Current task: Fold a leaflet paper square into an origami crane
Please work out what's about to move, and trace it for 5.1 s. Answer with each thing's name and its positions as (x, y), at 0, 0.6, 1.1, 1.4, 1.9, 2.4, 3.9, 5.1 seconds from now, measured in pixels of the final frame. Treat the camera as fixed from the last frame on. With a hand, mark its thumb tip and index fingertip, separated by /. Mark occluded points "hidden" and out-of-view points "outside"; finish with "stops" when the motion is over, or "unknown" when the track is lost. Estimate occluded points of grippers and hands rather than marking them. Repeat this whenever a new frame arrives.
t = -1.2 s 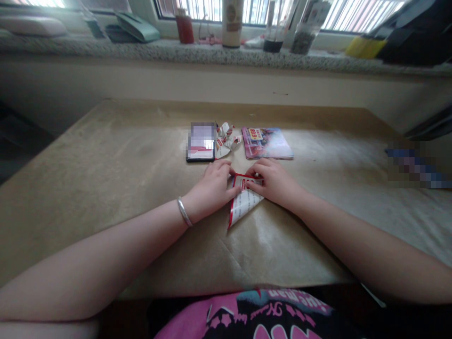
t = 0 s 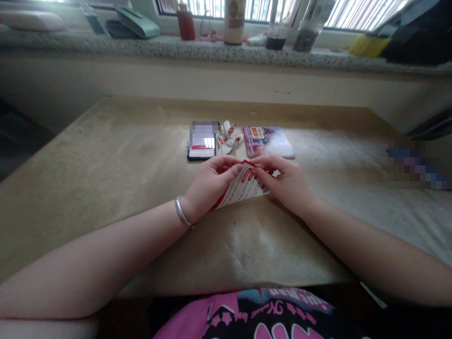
printed square leaflet paper: (244, 186) (244, 186) (245, 188) (246, 188) (247, 186) (249, 186) (245, 187) (251, 176)
left hand: (246, 167)/(243, 166) (247, 169)/(244, 171) (248, 170)/(245, 171) (247, 171)/(246, 169) (251, 173)/(246, 172) (249, 173)/(245, 171) (237, 168)/(238, 166) (245, 190)/(250, 176)
right hand: (254, 171)/(248, 166) (257, 169)/(246, 165) (258, 170)/(246, 167) (250, 172)/(249, 171) (251, 173)/(249, 166) (251, 172)/(249, 170) (239, 166)/(242, 169) (247, 162)/(246, 163)

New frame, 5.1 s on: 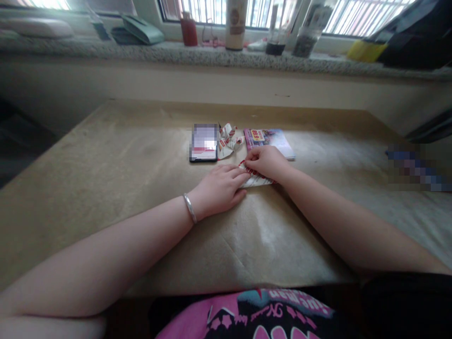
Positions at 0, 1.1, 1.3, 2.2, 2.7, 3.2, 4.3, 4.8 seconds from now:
left hand: (246, 191)/(251, 178) (244, 195)/(252, 184) (244, 196)/(252, 187) (241, 202)/(252, 186) (240, 201)/(251, 189) (237, 201)/(252, 191) stops
right hand: (248, 163)/(247, 165) (246, 164)/(248, 166) (246, 164)/(248, 166) (261, 186)/(253, 191) (260, 192)/(254, 193) (266, 189)/(260, 193) (287, 187)/(282, 191) (295, 187)/(288, 191)

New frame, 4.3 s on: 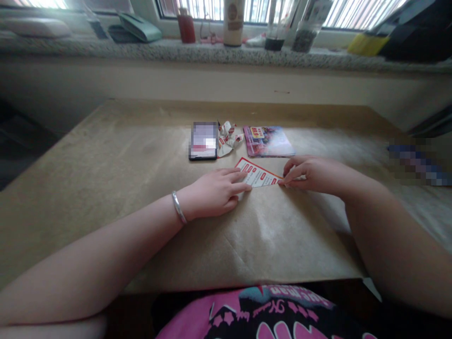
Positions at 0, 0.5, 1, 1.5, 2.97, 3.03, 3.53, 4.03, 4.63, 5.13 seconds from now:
printed square leaflet paper: (255, 176) (255, 176) (255, 176) (253, 173) (247, 176) (246, 176) (245, 177) (245, 177) (248, 174) (249, 178)
left hand: (238, 197)/(251, 189) (237, 197)/(251, 189) (237, 196)/(251, 189) (241, 187)/(251, 188) (218, 190)/(219, 195) (216, 189)/(217, 195) (206, 186)/(205, 192) (207, 183)/(206, 189) (229, 186)/(235, 183) (234, 192)/(241, 194)
right hand: (287, 183)/(282, 187) (294, 183)/(288, 187) (296, 176)/(291, 179) (266, 186)/(259, 190) (267, 187)/(261, 193) (267, 187)/(261, 193) (268, 187)/(262, 193) (268, 188)/(262, 193) (271, 180)/(260, 170) (264, 182)/(253, 167)

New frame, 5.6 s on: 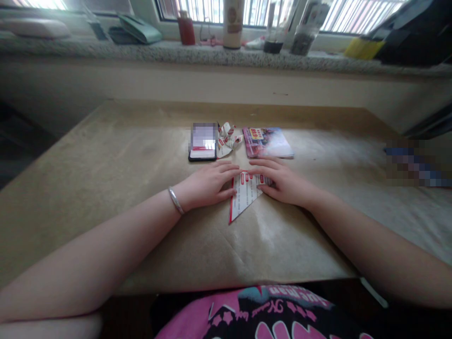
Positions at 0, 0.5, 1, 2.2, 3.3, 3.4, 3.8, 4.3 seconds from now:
printed square leaflet paper: (244, 192) (245, 192) (248, 199) (250, 200) (244, 189) stops
left hand: (237, 191)/(242, 173) (236, 185)/(244, 170) (244, 186)/(246, 179) (240, 180)/(241, 172) (213, 187)/(221, 182) (213, 187)/(219, 184) (216, 185)/(221, 183) (219, 191)/(224, 184)
right hand: (261, 186)/(248, 175) (257, 181)/(252, 169) (251, 183)/(243, 175) (251, 179)/(253, 175) (280, 188)/(268, 184) (280, 188)/(266, 183) (281, 182)/(267, 182) (280, 189)/(266, 183)

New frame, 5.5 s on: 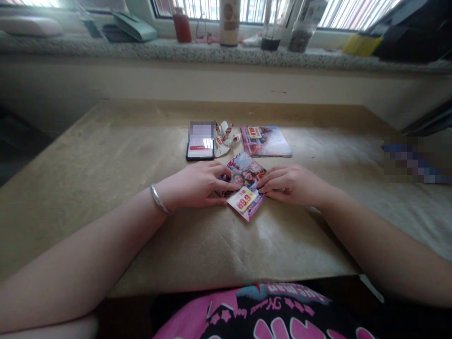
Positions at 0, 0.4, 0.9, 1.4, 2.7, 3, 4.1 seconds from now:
printed square leaflet paper: (245, 186) (248, 185) (252, 193) (253, 190) (252, 188) (252, 187) (244, 195)
left hand: (227, 203)/(242, 189) (227, 203)/(241, 196) (230, 200)/(244, 187) (230, 210)/(245, 194) (246, 211)/(253, 184) (245, 209)/(251, 183) (245, 178)/(242, 171)
right hand: (267, 194)/(259, 197) (273, 193)/(266, 196) (282, 188)/(276, 189) (271, 177)/(276, 182) (256, 174)/(260, 171) (254, 174)/(257, 168) (248, 175)/(244, 172)

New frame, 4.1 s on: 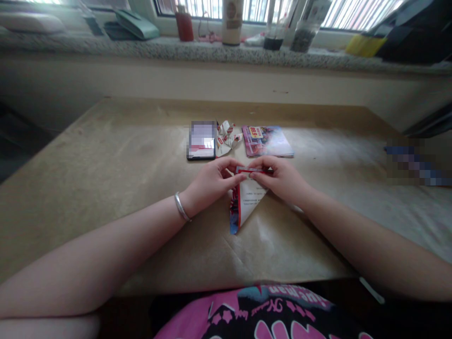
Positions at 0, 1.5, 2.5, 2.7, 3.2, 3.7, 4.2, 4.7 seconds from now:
printed square leaflet paper: (246, 195) (242, 185) (242, 187) (243, 191) (243, 194) (241, 189) (246, 179) (244, 181)
left hand: (248, 178)/(245, 171) (239, 175)/(240, 178) (246, 170)/(243, 172) (248, 172)/(242, 172) (246, 173)/(240, 178) (244, 168)/(236, 174) (245, 167)/(239, 169) (240, 167)/(239, 160)
right hand: (250, 175)/(247, 172) (251, 175)/(248, 176) (254, 170)/(246, 167) (255, 170)/(246, 167) (255, 171)/(245, 170) (252, 172)/(253, 171) (253, 170)/(258, 173) (254, 173)/(255, 176)

